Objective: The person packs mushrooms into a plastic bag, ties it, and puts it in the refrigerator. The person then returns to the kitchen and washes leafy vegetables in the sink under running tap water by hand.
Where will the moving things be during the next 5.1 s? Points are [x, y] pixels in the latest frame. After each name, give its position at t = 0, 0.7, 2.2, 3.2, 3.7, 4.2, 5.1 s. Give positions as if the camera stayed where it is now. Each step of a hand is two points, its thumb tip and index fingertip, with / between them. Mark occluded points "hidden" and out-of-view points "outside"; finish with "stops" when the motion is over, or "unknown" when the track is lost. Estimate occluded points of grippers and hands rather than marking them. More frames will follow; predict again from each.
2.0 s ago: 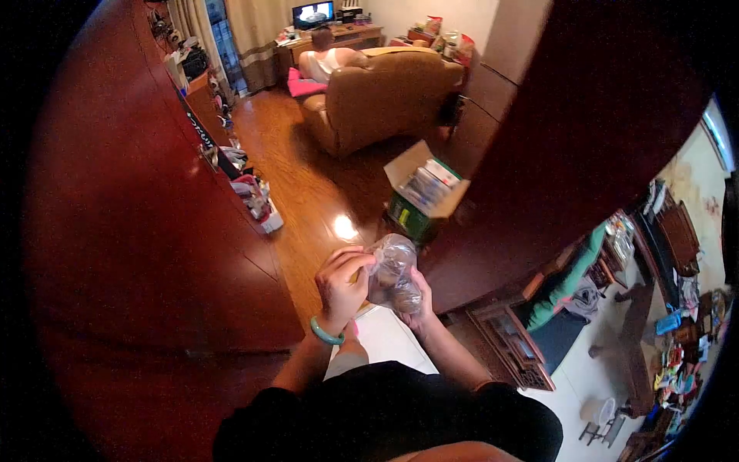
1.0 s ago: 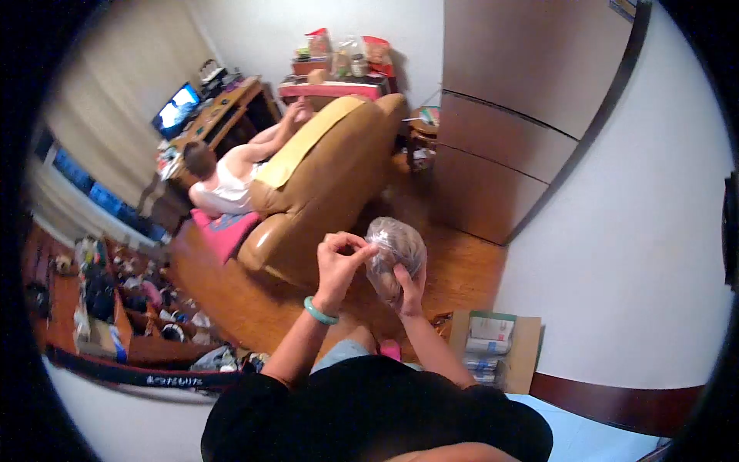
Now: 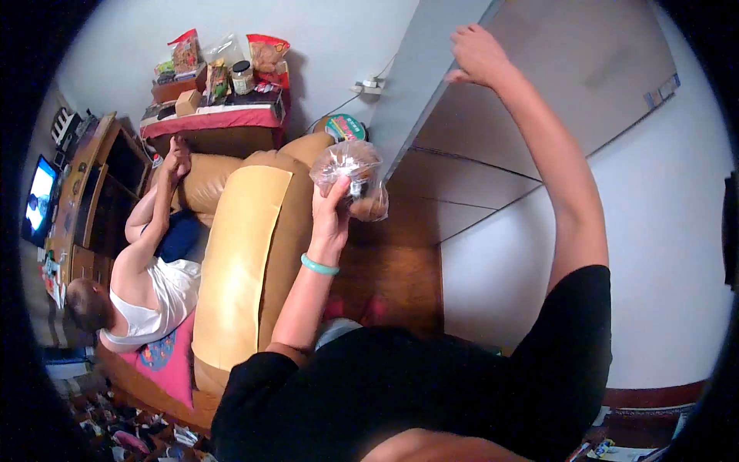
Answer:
plastic bag of mushrooms: [351, 180] [439, 150] [507, 14] [539, 24] hidden hidden hidden
upper refrigerator door: [554, 87] [607, 149] [604, 206] [605, 211] [540, 82] [544, 102] [544, 102]
left hand: [348, 180]/[340, 164] [419, 137]/[435, 135] [515, 8]/outside [542, 45]/[546, 30] [500, 188]/[505, 159] [468, 80]/[451, 59] [603, 423]/[611, 426]
right hand: [449, 78]/[465, 56] [560, 250]/[607, 238] [598, 308]/[601, 310] [582, 317]/[585, 310] [543, 265]/[538, 259] [521, 329]/[521, 322] outside

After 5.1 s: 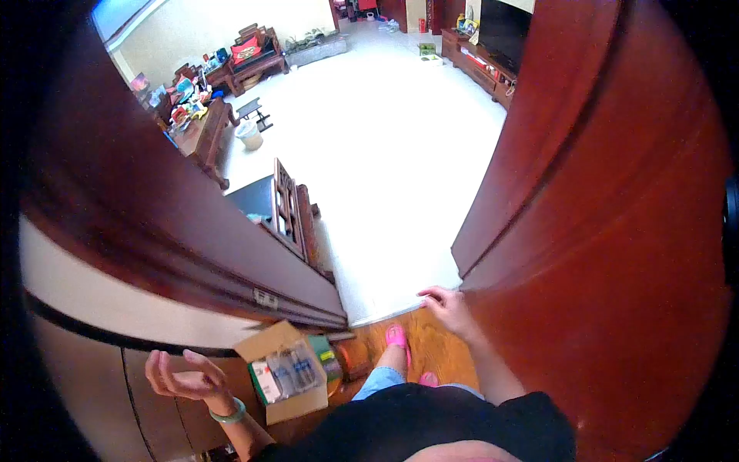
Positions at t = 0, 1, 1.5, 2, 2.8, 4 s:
left hand: [180, 353]/[162, 353] outside outside [522, 4]/outside [639, 211]/[643, 223] [687, 374]/[683, 380]
right hand: [426, 300]/[421, 293] outside outside [545, 21]/[548, 23] [652, 168]/[652, 172] unknown

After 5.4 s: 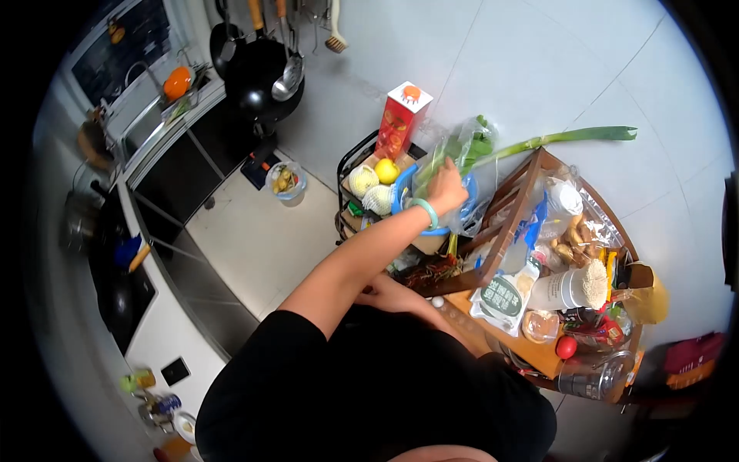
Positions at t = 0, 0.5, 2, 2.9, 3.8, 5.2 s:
thin clear plastic vegetable bag: [460, 164] [394, 119] [122, 134] [137, 113] [130, 116] [134, 111]
bunch of bok choy: [460, 159] [409, 133] [124, 135] [140, 124] [130, 124] [125, 125]
left hand: [470, 185]/[448, 160] [366, 83]/[380, 74] [130, 132]/[134, 129] [135, 123]/[140, 121] [125, 123]/[131, 119] [122, 122]/[129, 119]
right hand: [352, 299]/[346, 290] [378, 202]/[348, 199] [132, 131]/[134, 117] [145, 96]/[146, 97] [140, 104]/[138, 104] [145, 110]/[145, 109]

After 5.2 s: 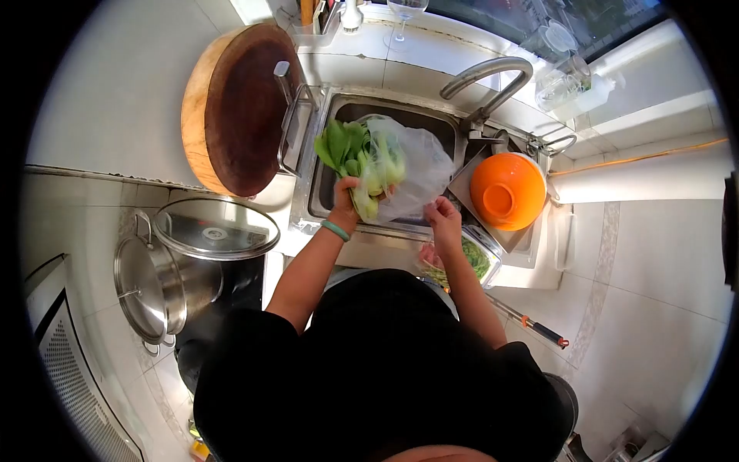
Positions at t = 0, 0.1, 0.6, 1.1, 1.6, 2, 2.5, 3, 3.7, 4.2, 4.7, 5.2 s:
thin clear plastic vegetable bag: [404, 167] [412, 169] [429, 173] [434, 153] [450, 133] [473, 127] [447, 177] [427, 160] [485, 373] outside outside outside
bunch of bok choy: [360, 164] [357, 166] [362, 166] [366, 164] [395, 187] [394, 197] [382, 196] [382, 196] [382, 196] hidden hidden hidden
left hand: [357, 180]/[378, 163] [359, 183]/[379, 163] [356, 194]/[371, 175] [357, 213]/[368, 188] [356, 209]/[381, 183] [359, 211]/[383, 185] [402, 150]/[396, 120] [363, 143]/[382, 119] [482, 366]/[507, 357] outside outside outside
right hand: [424, 209]/[427, 204] [429, 203]/[432, 200] [468, 181]/[469, 179] [469, 135]/[462, 132] [492, 131]/[487, 120] [514, 134]/[504, 113] [493, 173]/[473, 131] [468, 182]/[478, 153] [468, 377]/[500, 365] outside outside outside

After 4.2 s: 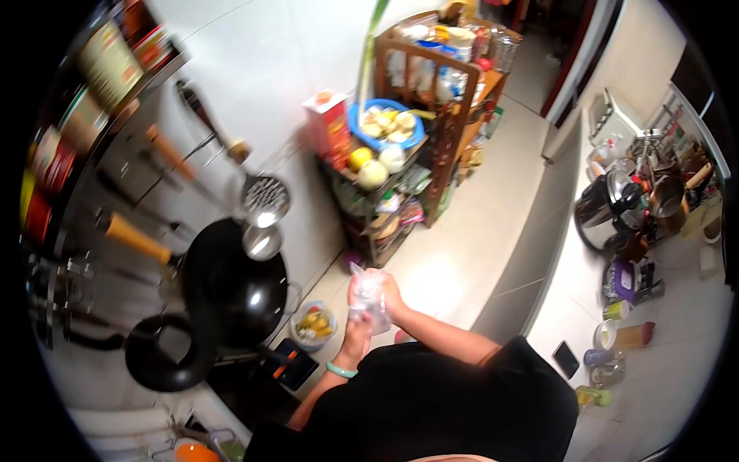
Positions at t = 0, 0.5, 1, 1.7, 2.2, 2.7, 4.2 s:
thin clear plastic vegetable bag: [367, 298] [478, 174] [552, 120] [566, 68] [537, 4] outside hidden
left hand: [363, 311]/[356, 286] [472, 170]/[478, 167] [552, 121]/[558, 122] [564, 61]/[568, 66] [536, 5]/outside outside [550, 105]/[545, 103]
right hand: [363, 283]/[359, 283] [481, 179]/[481, 158] [556, 112]/[555, 108] [569, 61]/[565, 66] [550, 29]/[549, 27] [534, 28]/[532, 29] [514, 125]/[513, 128]

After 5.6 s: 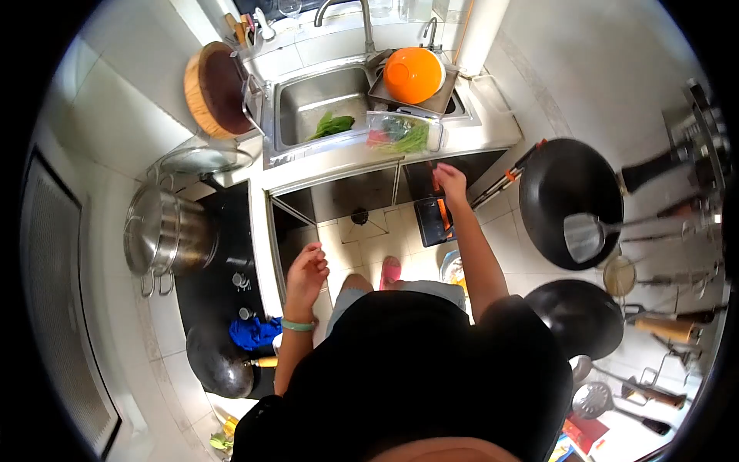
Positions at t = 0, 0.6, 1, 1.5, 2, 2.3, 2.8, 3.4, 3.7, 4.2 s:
clear food container with greens: [400, 134] [392, 123] [475, 120] [469, 118] stops
translucent plastic container lid: [494, 95] [494, 95] [494, 95] [494, 95] [498, 102] [491, 80] [357, 61] [318, 70] [321, 68] [328, 87]
left hand: [313, 252]/[317, 245] [323, 121]/[329, 120] [377, 120]/[382, 121] [376, 129]/[374, 124] [359, 116]/[362, 114] [356, 103]/[359, 102] [332, 63]/[334, 62] [307, 84]/[297, 81] [309, 82]/[301, 79] [312, 91]/[306, 93]
right hand: [435, 173]/[437, 169] [407, 121]/[412, 124] [489, 137]/[485, 135] [481, 135]/[493, 151] [506, 120]/[512, 126] [508, 101]/[512, 103] [388, 53]/[394, 54] [383, 61]/[392, 60] [381, 57]/[390, 55] [324, 89]/[322, 82]

